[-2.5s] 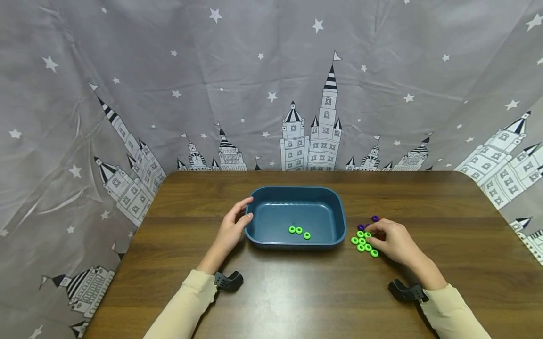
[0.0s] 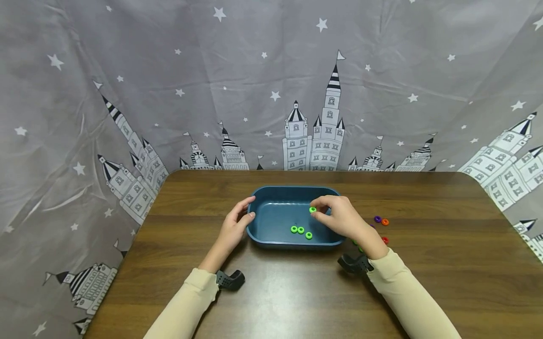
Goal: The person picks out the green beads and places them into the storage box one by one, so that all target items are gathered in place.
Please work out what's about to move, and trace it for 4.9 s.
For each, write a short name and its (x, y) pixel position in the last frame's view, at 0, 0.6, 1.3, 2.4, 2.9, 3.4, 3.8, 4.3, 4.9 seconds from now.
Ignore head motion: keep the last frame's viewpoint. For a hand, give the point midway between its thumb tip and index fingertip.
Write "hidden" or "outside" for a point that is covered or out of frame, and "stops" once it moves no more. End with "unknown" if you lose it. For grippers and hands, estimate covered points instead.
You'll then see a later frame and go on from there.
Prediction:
green ring bead: (313, 210) (302, 214) (302, 223) stops
right hand: (301, 210) (290, 215) (291, 223) (292, 224) (291, 223) (290, 212) (311, 206) (343, 215) (351, 228)

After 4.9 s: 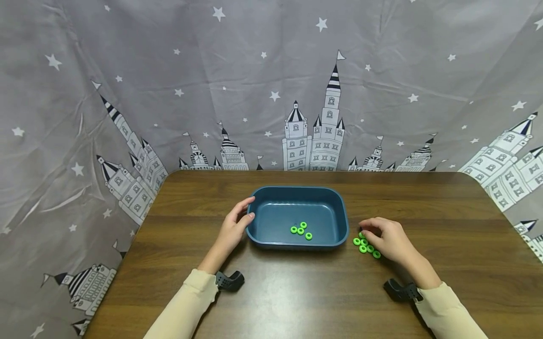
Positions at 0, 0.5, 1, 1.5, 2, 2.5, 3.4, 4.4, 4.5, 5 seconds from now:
green ring bead: (361, 235) (361, 235) (359, 232) (359, 233) (361, 233) (361, 233) (363, 226) (336, 204) (332, 204) (319, 207)
right hand: (351, 229) (350, 231) (351, 232) (349, 232) (348, 234) (349, 233) (350, 226) (323, 204) (319, 204) (306, 207)

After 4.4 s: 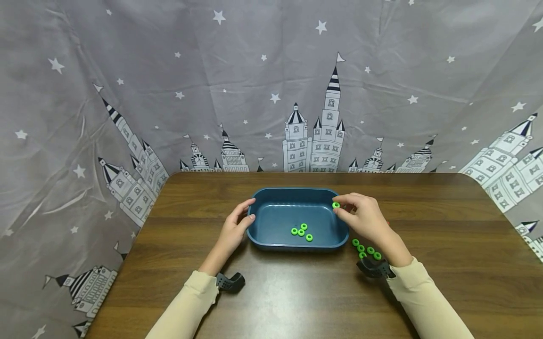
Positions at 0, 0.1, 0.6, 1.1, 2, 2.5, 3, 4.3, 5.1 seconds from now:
green ring bead: (336, 205) (332, 205) (319, 209) (313, 211) (306, 215) hidden hidden (310, 208) (310, 208)
right hand: (324, 206) (320, 206) (306, 209) (300, 211) (293, 215) (294, 218) (294, 218) (328, 202) (355, 231)

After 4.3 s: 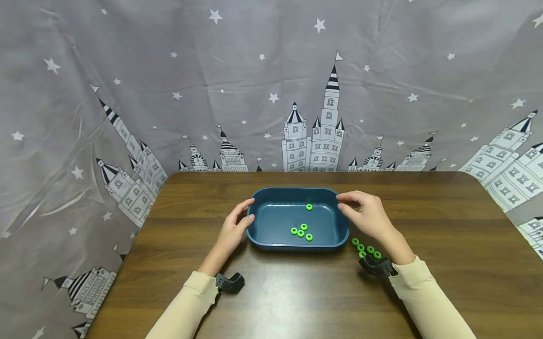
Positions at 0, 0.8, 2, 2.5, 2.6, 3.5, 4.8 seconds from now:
green ring bead: (377, 255) (377, 255) (379, 257) (379, 256) (379, 256) (382, 247) (329, 214)
right hand: (328, 202) (355, 230) (365, 256) (366, 256) (366, 256) (369, 246) (316, 215)

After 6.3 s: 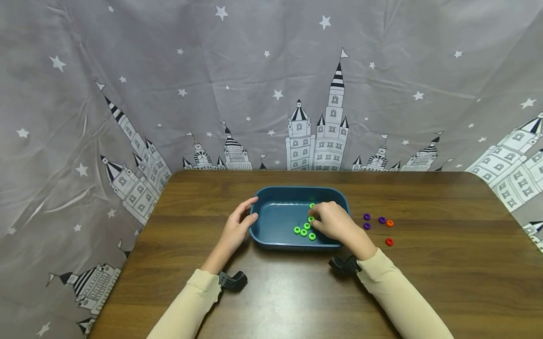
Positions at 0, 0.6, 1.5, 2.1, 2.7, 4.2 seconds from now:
right hand: (299, 219) (300, 223) (299, 222) (300, 211) (342, 212) (358, 246)

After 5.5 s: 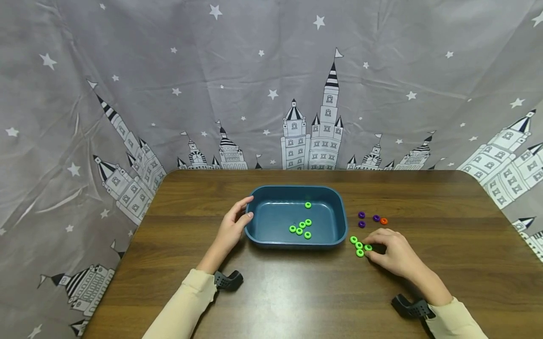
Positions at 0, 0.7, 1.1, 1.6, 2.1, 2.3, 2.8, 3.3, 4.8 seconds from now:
green ring bead: (368, 248) (368, 247) (368, 246) (367, 245) (367, 243) (368, 241) (368, 241) (368, 242) (368, 229)
right hand: (353, 247) (355, 247) (355, 247) (354, 246) (355, 243) (356, 242) (356, 242) (356, 242) (355, 228)

